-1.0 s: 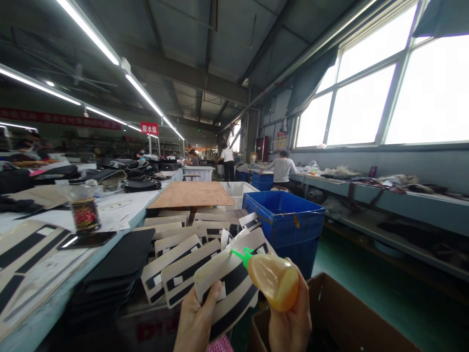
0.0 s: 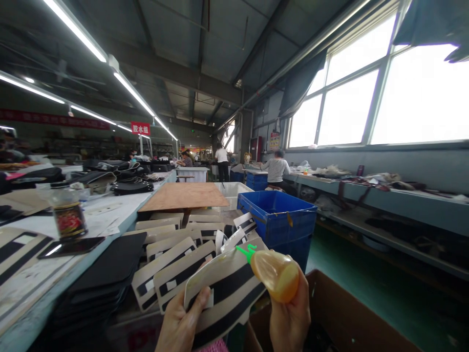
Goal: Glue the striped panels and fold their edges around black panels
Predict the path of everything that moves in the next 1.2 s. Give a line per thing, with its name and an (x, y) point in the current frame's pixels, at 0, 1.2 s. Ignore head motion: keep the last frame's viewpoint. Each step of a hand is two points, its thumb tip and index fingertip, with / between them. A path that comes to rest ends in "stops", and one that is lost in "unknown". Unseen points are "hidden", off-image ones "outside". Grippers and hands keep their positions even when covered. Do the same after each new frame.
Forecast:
left hand: (214, 283)/(212, 282) (202, 292)/(199, 282)

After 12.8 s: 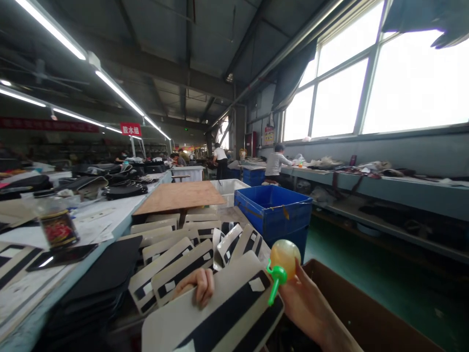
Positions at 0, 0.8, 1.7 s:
glue bottle with green nozzle: (284, 261) (274, 252) (267, 227)
beige panel with black stripes: (216, 315) (234, 307) (226, 291)
left hand: (200, 280)/(198, 299) (175, 281)/(203, 273) (201, 286)/(202, 279)
right hand: (289, 261)/(265, 260) (272, 249)/(258, 252) (278, 232)/(265, 223)

